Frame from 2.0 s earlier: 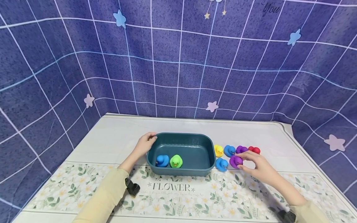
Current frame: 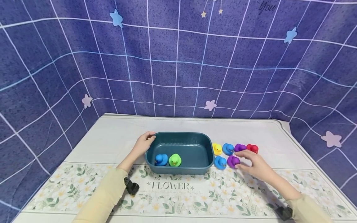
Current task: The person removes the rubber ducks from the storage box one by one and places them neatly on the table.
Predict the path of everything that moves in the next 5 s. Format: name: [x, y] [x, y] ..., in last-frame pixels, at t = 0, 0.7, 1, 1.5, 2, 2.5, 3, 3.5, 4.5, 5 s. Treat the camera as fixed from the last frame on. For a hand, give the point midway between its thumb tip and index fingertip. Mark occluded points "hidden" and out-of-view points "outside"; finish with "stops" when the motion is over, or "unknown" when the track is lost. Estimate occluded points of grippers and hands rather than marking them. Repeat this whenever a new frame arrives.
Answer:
right hand: [231, 160] [226, 152] [216, 150] [196, 150] [183, 151] [173, 153] [171, 156] [171, 160] [173, 160] [172, 157]

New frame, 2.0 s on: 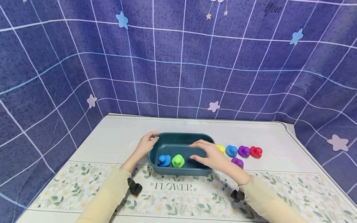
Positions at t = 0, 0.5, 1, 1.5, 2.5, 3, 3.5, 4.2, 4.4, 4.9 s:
green rubber duck: [178, 161] [178, 161] [178, 161] [178, 162] [180, 161] [179, 159] [182, 155] [191, 154] [196, 154] [206, 155]
right hand: [186, 152] [176, 154] [175, 157] [174, 161] [176, 161] [176, 158] [179, 155] [188, 154] [193, 154] [203, 155]

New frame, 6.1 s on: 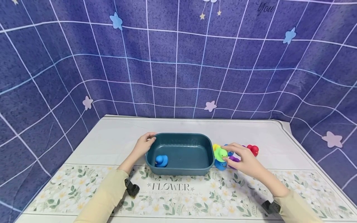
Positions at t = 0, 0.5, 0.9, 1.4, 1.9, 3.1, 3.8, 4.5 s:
green rubber duck: [221, 155] [225, 158] [229, 158] [237, 157] [243, 158] [246, 163] stops
right hand: [219, 154] [223, 157] [227, 158] [235, 156] [241, 157] [245, 162] [244, 162] [244, 158]

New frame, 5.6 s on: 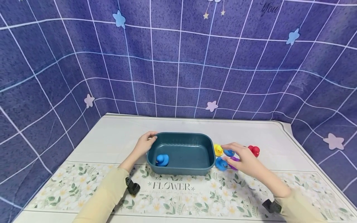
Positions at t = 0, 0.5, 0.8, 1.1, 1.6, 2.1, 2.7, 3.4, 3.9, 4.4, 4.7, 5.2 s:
right hand: [218, 153] [204, 154] [197, 155] [189, 155] [179, 155] [170, 154] [160, 155] [156, 158] [158, 159] [159, 159] stops

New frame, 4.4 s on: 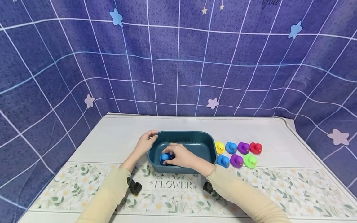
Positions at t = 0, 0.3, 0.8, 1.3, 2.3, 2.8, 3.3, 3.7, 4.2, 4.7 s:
blue rubber duck: [166, 159] [166, 159] [166, 158] [169, 156] [183, 155] [192, 153] [203, 151] [209, 150] [214, 152] [219, 153]
right hand: [159, 158] [160, 158] [161, 157] [163, 154] [177, 153] [187, 152] [199, 149] [205, 150] [212, 151] [216, 152]

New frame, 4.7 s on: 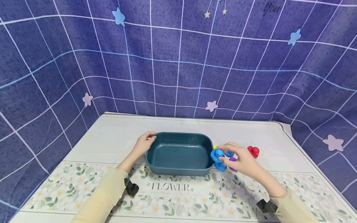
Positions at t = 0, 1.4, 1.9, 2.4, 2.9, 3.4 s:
blue rubber duck: [218, 155] [236, 159] [251, 160] [256, 159] [260, 161] hidden
right hand: [215, 154] [236, 158] [249, 157] [255, 157] [259, 159] unknown

